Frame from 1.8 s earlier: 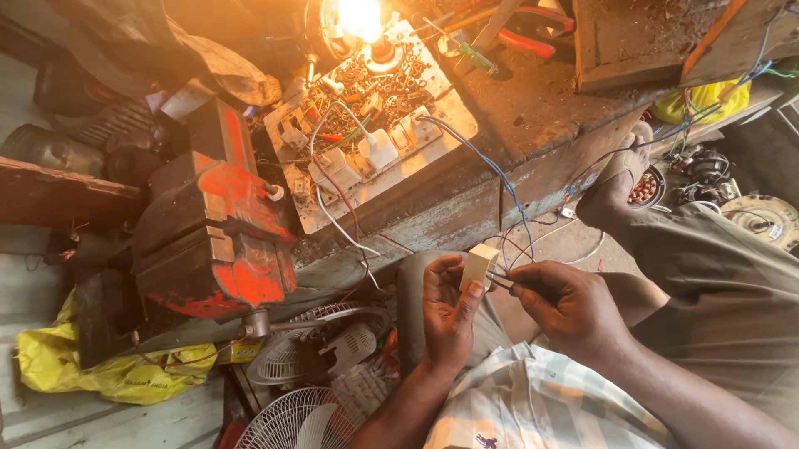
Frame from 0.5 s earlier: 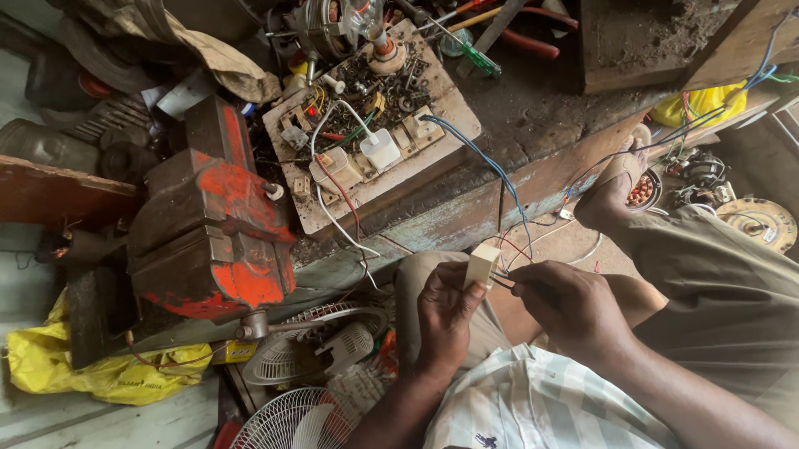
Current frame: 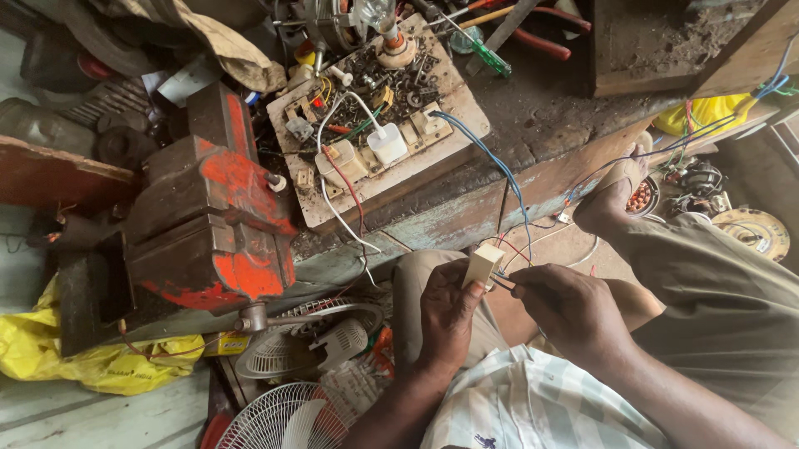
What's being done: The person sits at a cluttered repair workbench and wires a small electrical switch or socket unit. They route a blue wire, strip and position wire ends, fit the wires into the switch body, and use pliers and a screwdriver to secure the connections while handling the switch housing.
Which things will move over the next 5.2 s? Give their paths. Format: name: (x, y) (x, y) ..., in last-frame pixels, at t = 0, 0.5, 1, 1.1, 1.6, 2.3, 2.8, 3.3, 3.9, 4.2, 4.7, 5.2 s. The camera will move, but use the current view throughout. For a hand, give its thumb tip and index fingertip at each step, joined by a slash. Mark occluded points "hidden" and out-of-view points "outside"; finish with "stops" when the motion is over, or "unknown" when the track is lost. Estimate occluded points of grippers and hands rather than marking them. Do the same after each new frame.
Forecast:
cream switch housing: (483, 267) (502, 260) (469, 256) (449, 253) (487, 365) (459, 292) (463, 297) (477, 290) (510, 324) (535, 336) (526, 333) (534, 337)
blue twin test wire: (512, 182) (516, 169) (530, 154) (524, 159) (441, 211) (505, 181) stops
left hand: (479, 287)/(471, 265) (497, 280)/(479, 259) (448, 261)/(444, 253) (431, 260)/(429, 249) (444, 348)/(456, 349) (427, 300)/(447, 296) (437, 302)/(448, 298) (457, 295)/(461, 294) (500, 347)/(493, 300) (520, 356)/(513, 302) (516, 352)/(507, 287) (522, 360)/(510, 290)
right hand: (526, 294)/(519, 279) (553, 281)/(545, 267) (546, 274)/(539, 256) (527, 292)/(519, 275) (340, 323)/(307, 288) (566, 301)/(557, 278) (483, 344)/(495, 280) (489, 323)/(494, 258) (535, 351)/(531, 306) (549, 359)/(539, 323) (553, 358)/(538, 326) (552, 367)/(538, 321)

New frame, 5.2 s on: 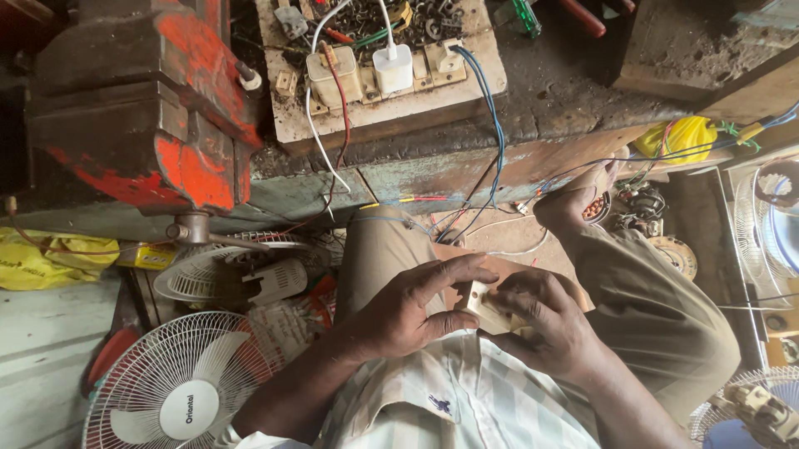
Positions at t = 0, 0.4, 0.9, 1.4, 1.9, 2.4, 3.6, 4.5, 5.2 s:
cream switch housing: (489, 309) (488, 312) (491, 293) (512, 285) (498, 263) (461, 258) (513, 289) (583, 91) (562, 79)
left hand: (475, 328)/(483, 259) (472, 330)/(475, 247) (474, 302)/(480, 241) (492, 299)/(505, 241) (488, 274)/(493, 239) (454, 268)/(455, 235) (510, 297)/(514, 254) (564, 98)/(588, 66) (577, 55)/(605, 32)
right hand: (494, 340)/(495, 295) (491, 348)/(484, 298) (485, 324)/(496, 266) (501, 313)/(530, 267) (629, 236)/(617, 212) outside/(781, 71) outside/(788, 46) (787, 81)/(745, 97) (747, 133)/(726, 135)

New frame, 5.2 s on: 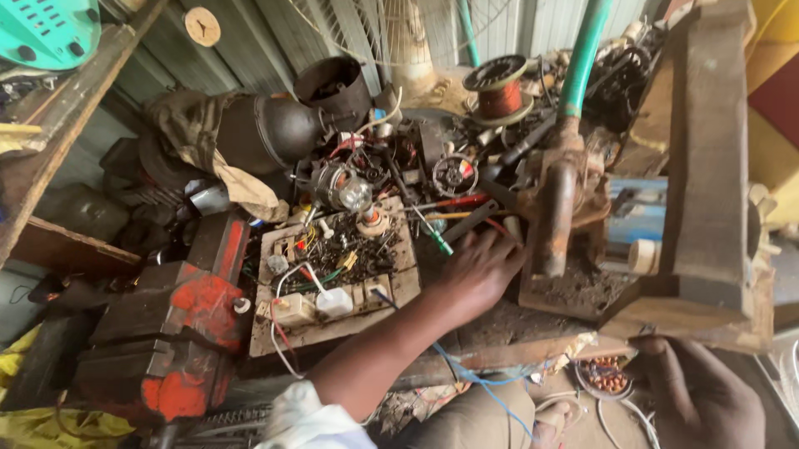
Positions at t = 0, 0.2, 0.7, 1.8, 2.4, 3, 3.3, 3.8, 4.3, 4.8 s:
cream switch housing: (472, 303) (468, 300) (458, 292) stops
red-handled pliers: (497, 226) hidden hidden (435, 171) (463, 284) outside outside outside outside outside
left hand: (501, 272)/(519, 255) (512, 257)/(528, 243) (509, 245)/(518, 235) (445, 183)/(440, 137) (446, 372)/(422, 350) outside outside/(622, 439) (674, 405)/(698, 397) (667, 382)/(678, 379) (672, 380)/(689, 374)
right hand: (655, 350)/(647, 345) (670, 356)/(671, 350) outside outside outside outside outside outside outside outside

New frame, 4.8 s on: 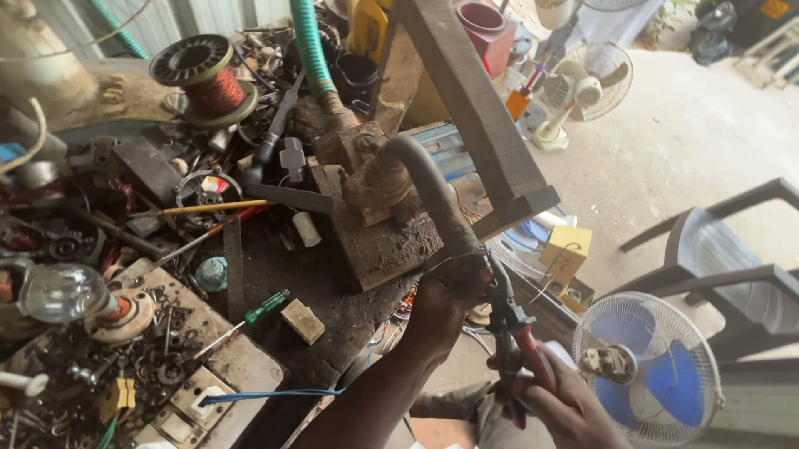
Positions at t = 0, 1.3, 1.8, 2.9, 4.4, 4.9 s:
red-handled pliers: (512, 328) (495, 297) (493, 317) (466, 328) (478, 304) (489, 291)
left hand: (486, 275)/(490, 265) (505, 311)/(509, 276) (508, 310)/(491, 298) (488, 319)/(472, 297) (463, 295)/(495, 277) (514, 289)/(526, 296)
right hand: (522, 381)/(510, 346) (502, 352)/(513, 331) (508, 352)/(479, 340) (503, 391)/(432, 361) (492, 366)/(497, 312) (512, 343)/(540, 302)

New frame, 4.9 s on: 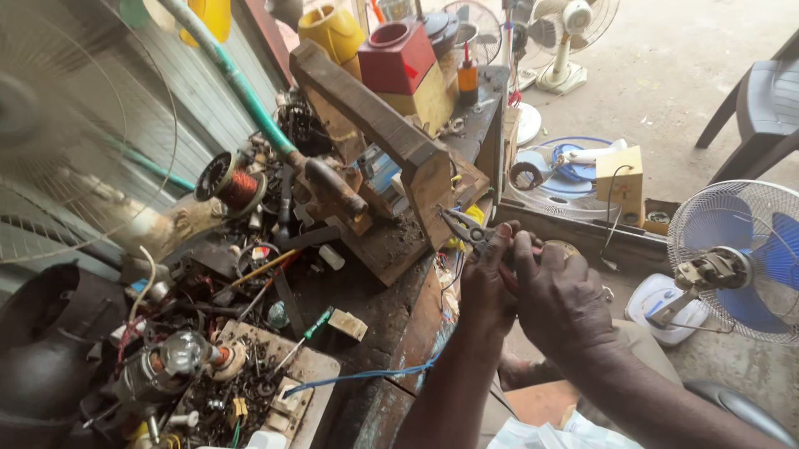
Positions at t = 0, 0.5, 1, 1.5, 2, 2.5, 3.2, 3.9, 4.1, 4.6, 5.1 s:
red-handled pliers: (484, 243) (503, 261) (493, 271) (493, 288) (496, 266) (494, 251) (500, 275) (490, 267) (494, 255) (501, 263) (494, 274)
left hand: (505, 232)/(523, 234) (506, 234)/(517, 240) (505, 244)/(522, 260) (506, 265)/(515, 275) (490, 250)/(540, 225) (480, 246)/(511, 237) (502, 251)/(512, 253) (460, 269)/(518, 230) (468, 255)/(501, 239) (498, 234)/(517, 247) (486, 262)/(508, 260)
right hand: (523, 279)/(530, 234) (560, 287)/(556, 258) (546, 280)/(499, 269) (542, 337)/(497, 336) (530, 311)/(511, 261) (523, 310)/(528, 232) (558, 292)/(507, 301) (525, 324)/(523, 252) (525, 303)/(516, 241) (553, 312)/(546, 268) (541, 320)/(503, 318)

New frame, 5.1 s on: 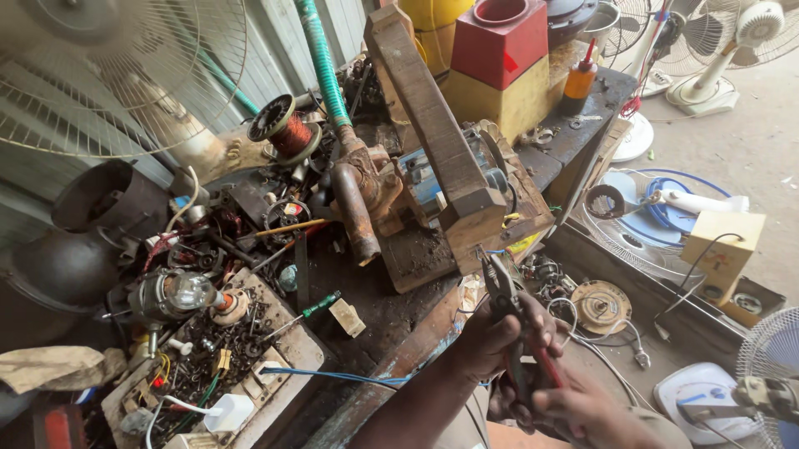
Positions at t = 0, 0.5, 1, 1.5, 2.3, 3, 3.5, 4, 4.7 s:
red-handled pliers: (516, 328) (520, 307) (520, 325) (530, 319) (581, 373) (570, 376) (570, 375) (552, 382) (398, 309)
left hand: (509, 320)/(537, 323) (528, 299)/(547, 298) (512, 295)/(535, 313) (488, 258)/(502, 261) (478, 238)/(490, 244) (466, 233)/(475, 244) (481, 267)/(495, 272) (461, 377)/(464, 375) (380, 414)/(372, 412)
right hand: (548, 400)/(509, 369) (523, 378)/(569, 317) (538, 395)/(520, 344) (550, 377)/(574, 319) (586, 423)/(568, 374) (573, 424)/(554, 373) (580, 425)/(567, 374) (576, 428)/(559, 391) (421, 332)/(394, 308)

